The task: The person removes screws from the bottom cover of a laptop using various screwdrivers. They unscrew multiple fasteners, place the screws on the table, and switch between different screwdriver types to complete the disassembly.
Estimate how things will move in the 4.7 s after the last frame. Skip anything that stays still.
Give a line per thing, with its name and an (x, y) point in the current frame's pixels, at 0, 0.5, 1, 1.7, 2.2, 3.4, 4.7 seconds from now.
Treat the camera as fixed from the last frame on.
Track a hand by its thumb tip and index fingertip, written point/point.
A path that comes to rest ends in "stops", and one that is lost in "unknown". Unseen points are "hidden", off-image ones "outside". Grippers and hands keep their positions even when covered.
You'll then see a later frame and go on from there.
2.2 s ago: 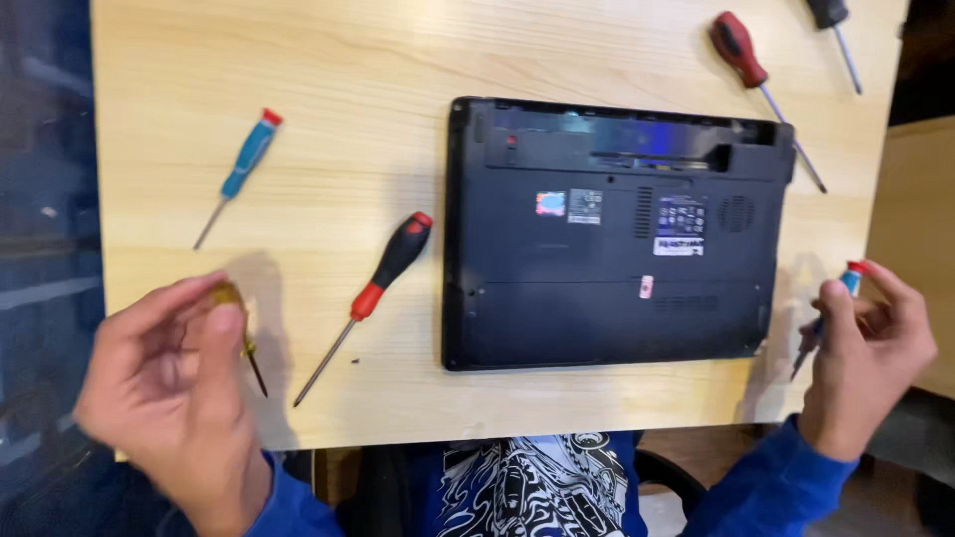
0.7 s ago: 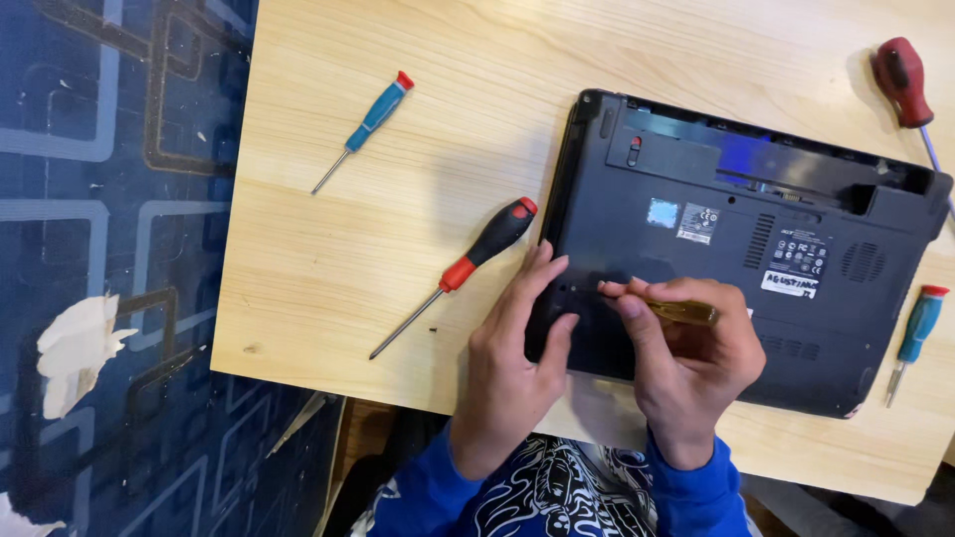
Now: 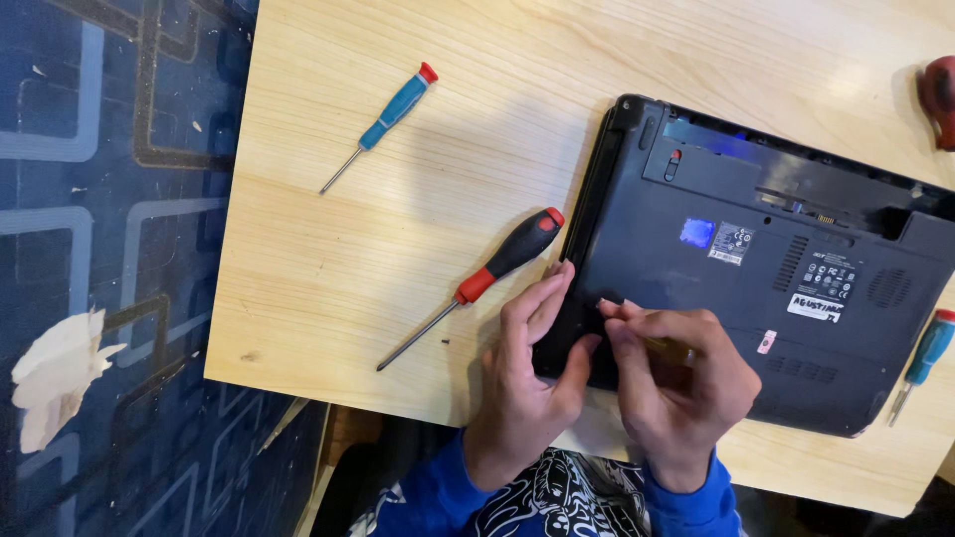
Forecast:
yellow-handled screwdriver: (657, 342) (648, 337) (637, 332) hidden hidden (634, 353) (614, 351)
left hand: (590, 340)/(561, 280) (594, 365)/(636, 315) (665, 339)/(642, 344) (616, 343)/(685, 353) (634, 348)/(694, 344) (650, 363)/(654, 346) (662, 383)/(686, 339)
right hand: (616, 324)/(636, 333) (615, 326)/(615, 297) (628, 327)/(643, 321) (626, 330)/(628, 306) (629, 339)/(613, 318) (625, 348)/(634, 334) (610, 341)/(597, 339)

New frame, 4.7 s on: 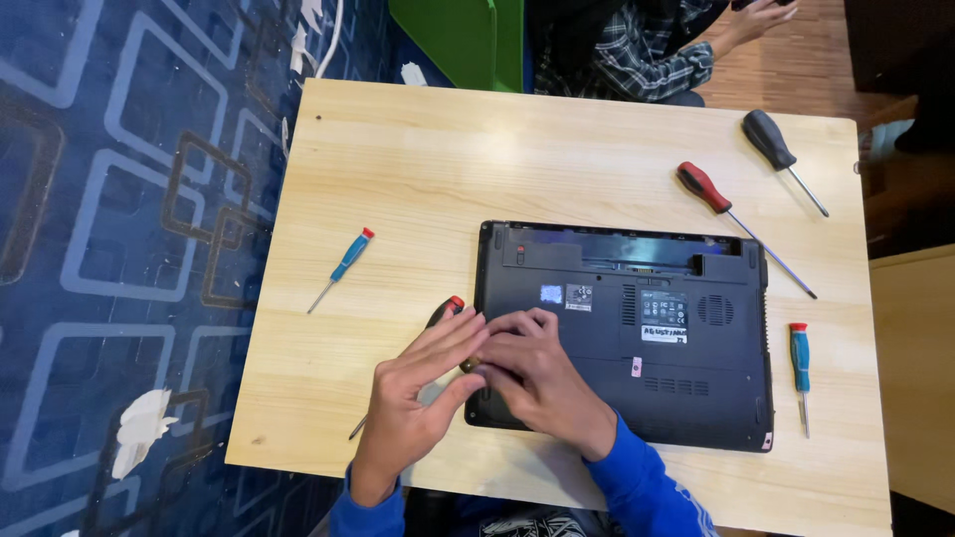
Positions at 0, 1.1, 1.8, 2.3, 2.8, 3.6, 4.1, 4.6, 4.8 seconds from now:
yellow-handled screwdriver: (469, 364) (495, 333) hidden hidden hidden (531, 321) (557, 322) (601, 323) (583, 288)
small black screw: hidden hidden hidden hidden hidden (478, 351) (501, 362) (379, 361) (380, 359)
left hand: (488, 373)/(490, 339) (436, 343)/(453, 317) (477, 360)/(490, 337) (463, 366)/(468, 346) (465, 355)/(482, 339) (408, 329)/(426, 319) (493, 367)/(493, 358) (377, 366)/(377, 353) (376, 366)/(377, 351)
right hand: (479, 366)/(473, 366) (492, 346)/(481, 346) (498, 358)/(482, 359) (569, 311)/(550, 300) (580, 313)/(573, 319) (513, 328)/(519, 311) (542, 330)/(549, 314) (581, 323)/(596, 307) (565, 294)/(591, 268)

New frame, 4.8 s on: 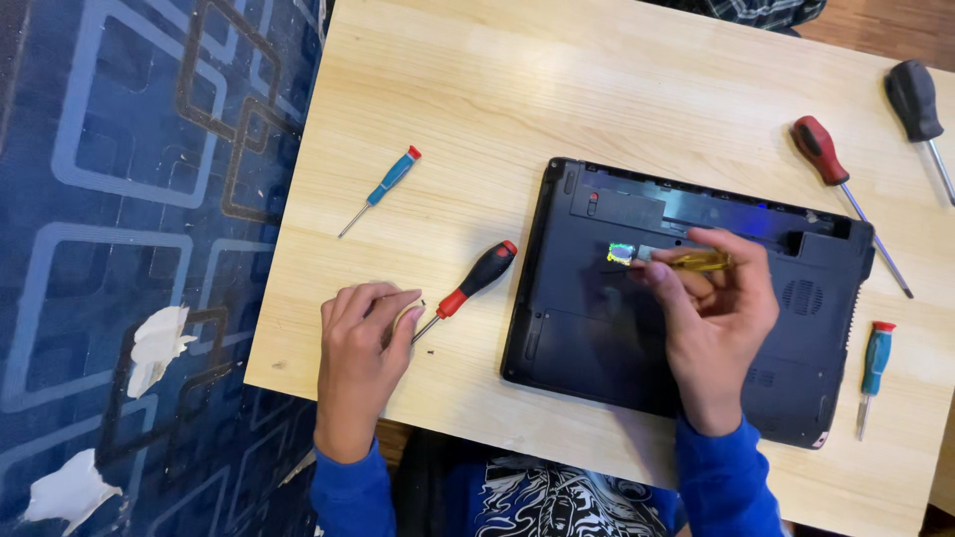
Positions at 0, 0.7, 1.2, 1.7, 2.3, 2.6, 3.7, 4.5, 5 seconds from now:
yellow-handled screwdriver: (679, 263) (701, 198) (691, 251) (571, 185) (546, 189) (548, 188) (563, 175) (543, 191) (538, 192)
black laptop: (685, 300) (692, 295) (683, 326) stops
left hand: (418, 311)/(421, 295) (566, 291)/(556, 254) (560, 341)/(538, 303) (464, 211)/(486, 197) (503, 203)/(521, 157) (553, 211)/(556, 141) (509, 193)/(525, 185) (537, 192)/(552, 149) (559, 199)/(547, 175)
right hand: (654, 266)/(694, 240) (684, 200)/(709, 181) (673, 249)/(693, 236) (560, 189)/(565, 174) (540, 201)/(549, 178) (546, 197)/(567, 157) (550, 188)/(558, 157) (550, 207)/(551, 143) (547, 202)/(548, 186)

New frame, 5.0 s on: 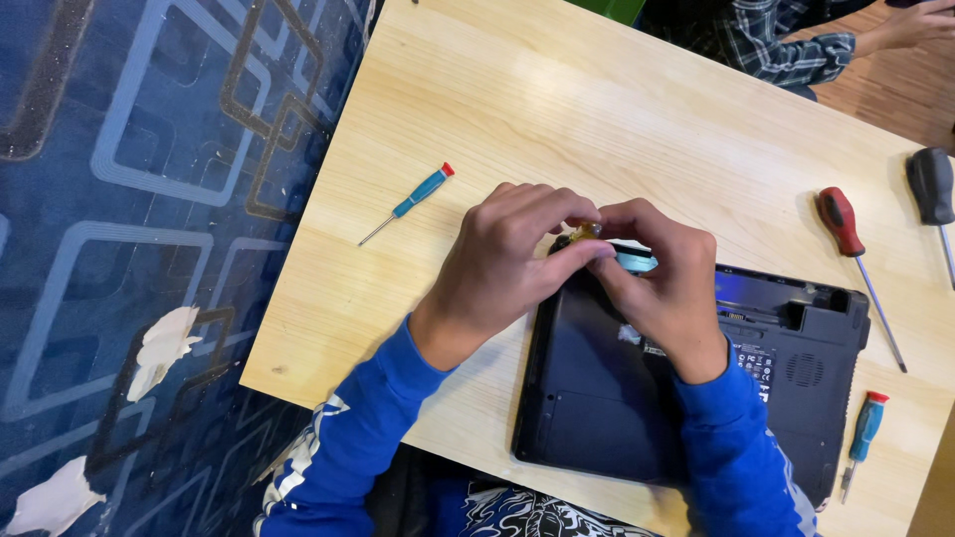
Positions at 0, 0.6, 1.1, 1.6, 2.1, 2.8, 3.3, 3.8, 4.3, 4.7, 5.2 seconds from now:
yellow-handled screwdriver: (582, 233) (590, 223) (596, 219) (600, 218) (594, 221) (597, 222) (821, 289) (951, 461) (789, 322) (682, 256) (675, 211)
teal precision screwdriver with red cap: (862, 439) (862, 439) (862, 439) (862, 439) (862, 439) (862, 439) (862, 439) (896, 435) (731, 295) (637, 240) (632, 197)
left hand: (605, 244)/(600, 222) (562, 218)/(569, 217) (553, 219)/(568, 219) (551, 228)/(564, 223) (554, 226)/(571, 218) (549, 224)/(565, 218) (496, 246)/(518, 237) (538, 314)/(546, 304) (675, 380)/(676, 330) (571, 287)/(577, 267) (538, 279)/(514, 235)
right hand: (585, 241)/(590, 226) (583, 234)/(596, 221) (590, 232)/(601, 215) (594, 229)/(607, 211) (589, 231)/(598, 214) (591, 230)/(603, 215) (764, 303)/(788, 286) (899, 448)/(911, 441) (724, 306)/(742, 288) (628, 241)/(658, 232) (633, 196)/(663, 184)

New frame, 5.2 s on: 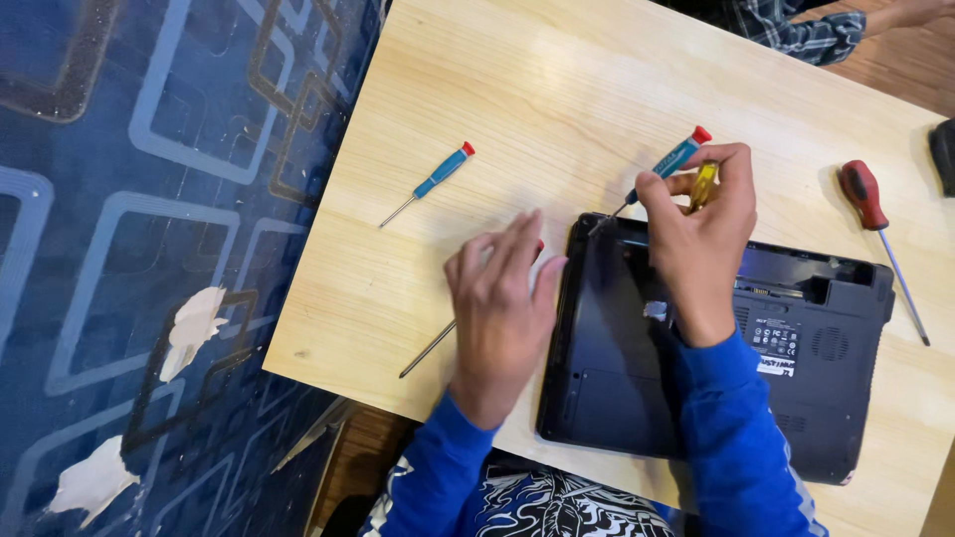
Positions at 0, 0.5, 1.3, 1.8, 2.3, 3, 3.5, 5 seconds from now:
yellow-handled screwdriver: (703, 188) (697, 164) (689, 163) (684, 161) (696, 165) stops
teal precision screwdriver with red cap: (658, 175) (657, 153) (647, 157) (650, 161) (660, 168) stops
left hand: (565, 258)/(541, 214) (560, 288)/(530, 237) (535, 269)/(525, 240) (552, 259)/(542, 223) (558, 258)/(548, 226) (564, 260)/(556, 226) (571, 256)/(564, 223) (584, 261)/(580, 231)
right hand: (659, 174)/(691, 161) (657, 159)/(686, 142) (646, 156)/(685, 147) (640, 157)/(638, 166) (647, 156)/(642, 178) (645, 159)/(645, 182) (655, 155)/(654, 178) (652, 157)/(648, 179)

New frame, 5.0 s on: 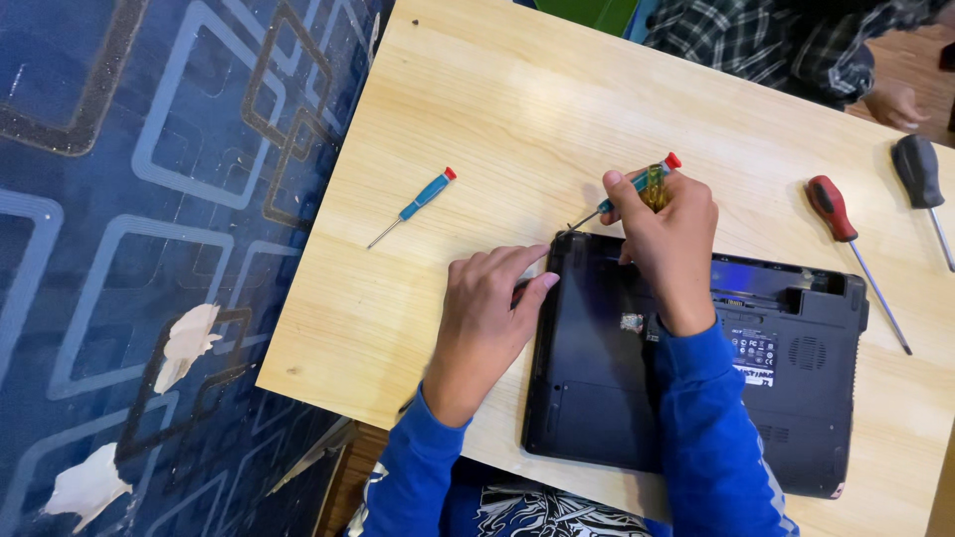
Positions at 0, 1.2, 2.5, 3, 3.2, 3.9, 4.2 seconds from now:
yellow-handled screwdriver: (654, 191) (671, 204) (643, 214) (641, 211) (640, 209) (636, 205) (619, 208)
teal precision screwdriver with red cap: (627, 191) (641, 201) (621, 203) (582, 181) (592, 182) (523, 185) (528, 190)
left hand: (556, 277)/(552, 249) (562, 264)/(564, 236) (546, 255)/(559, 225) (550, 256)/(559, 229) (560, 255)/(561, 219) (500, 230)/(500, 225) (496, 231)/(500, 221)
right hand: (614, 178)/(613, 199) (622, 194)/(621, 206) (595, 207)/(604, 205) (575, 210)/(583, 204) (574, 203)/(588, 200) (627, 180)/(612, 210) (593, 192)/(593, 217)

